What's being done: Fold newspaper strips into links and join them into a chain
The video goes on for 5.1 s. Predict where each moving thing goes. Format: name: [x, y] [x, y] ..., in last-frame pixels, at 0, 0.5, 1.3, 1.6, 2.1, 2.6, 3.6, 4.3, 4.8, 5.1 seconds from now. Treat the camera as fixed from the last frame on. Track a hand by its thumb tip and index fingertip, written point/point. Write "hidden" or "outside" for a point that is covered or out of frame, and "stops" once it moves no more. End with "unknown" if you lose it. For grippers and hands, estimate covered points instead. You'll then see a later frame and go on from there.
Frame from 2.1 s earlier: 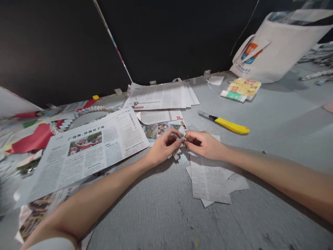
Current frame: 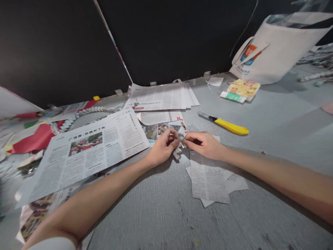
left hand: [182, 139]/[176, 139] [183, 140]/[181, 136] [182, 139]/[175, 140] [182, 140]/[177, 138] [183, 141]/[178, 142] [183, 140]/[181, 136] [182, 139]/[181, 136] [183, 142]/[184, 139] [181, 136]/[179, 132] [181, 137]/[173, 135]
right hand: [183, 143]/[188, 147] [184, 141]/[188, 147] [184, 141]/[186, 144] [184, 142]/[187, 144] [184, 143]/[187, 145] [183, 141]/[185, 143] [182, 139]/[185, 142] [182, 143]/[187, 144] [183, 140]/[187, 143] [183, 141]/[187, 146]

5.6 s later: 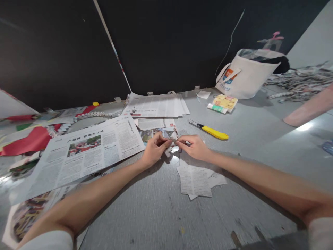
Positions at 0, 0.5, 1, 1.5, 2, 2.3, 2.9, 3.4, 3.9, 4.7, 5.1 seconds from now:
short folded newspaper chain: [173, 145] [174, 146] [174, 147] [174, 146] [173, 145] [172, 146] [172, 139] [181, 139] stops
yellow tissue pack: [225, 103] [225, 103] [225, 103] [225, 103] [225, 103] [225, 103] [225, 103] [225, 103] [225, 103] [225, 103] [220, 96]
white tissue: hidden hidden hidden hidden hidden hidden hidden hidden hidden [221, 94] [224, 87]
left hand: [172, 141]/[164, 144] [173, 142]/[163, 146] [174, 143]/[163, 146] [175, 144]/[164, 146] [173, 141]/[166, 143] [174, 143]/[167, 145] [174, 146]/[172, 136] [183, 171]/[192, 165] [182, 168]/[192, 163] stops
right hand: [175, 143]/[178, 149] [177, 142]/[177, 147] [178, 143]/[177, 148] [179, 143]/[177, 147] [173, 145]/[177, 143] [175, 146]/[175, 141] [174, 140]/[174, 139] [184, 134]/[184, 139] [208, 97]/[205, 99] [221, 93]/[219, 96] [230, 81]/[227, 84]

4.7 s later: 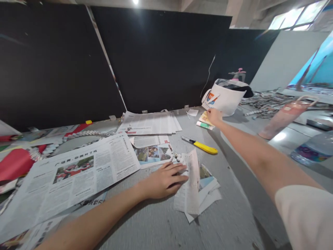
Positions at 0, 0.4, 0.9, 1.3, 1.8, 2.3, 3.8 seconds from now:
yellow utility knife: [201, 147] [201, 147] [201, 147] [201, 147] [201, 146] [193, 167] [212, 196]
yellow tissue pack: [206, 119] [207, 117] [216, 124] [220, 127] stops
white tissue: [208, 112] [210, 107] [211, 113] [220, 127] [235, 148] hidden outside
left hand: [181, 186]/[189, 180] [181, 185]/[190, 180] [180, 185]/[190, 179] [181, 186]/[189, 180] [180, 190]/[194, 186] [184, 190]/[191, 184] outside/[148, 198]
right hand: [208, 112]/[207, 114] [214, 103]/[212, 105] [216, 106]/[210, 104] [203, 134]/[206, 132] [201, 149]/[205, 144] [193, 175]/[195, 173] outside/[201, 187]

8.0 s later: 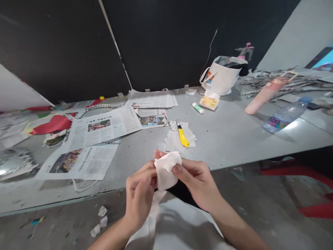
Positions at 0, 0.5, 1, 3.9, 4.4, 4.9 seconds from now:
white tissue: [167, 171] [194, 167] [225, 163] [211, 192] hidden hidden
left hand: [151, 175]/[165, 184] [142, 205]/[172, 203] [140, 199]/[164, 200] [170, 136]/[168, 141] [173, 134]/[176, 133] [173, 137]/[177, 134]

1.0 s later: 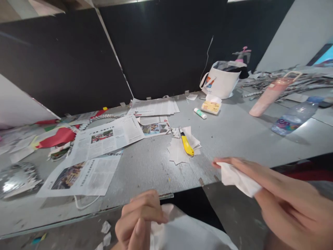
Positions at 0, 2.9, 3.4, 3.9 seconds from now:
white tissue: [238, 179] [223, 207] hidden hidden
left hand: [144, 227]/[171, 225] [174, 144]/[172, 150] [176, 143]/[179, 141] [177, 145]/[181, 141]
right hand: [252, 182]/[241, 169] [234, 201]/[231, 194] [179, 119]/[180, 126] [178, 127]/[178, 131]

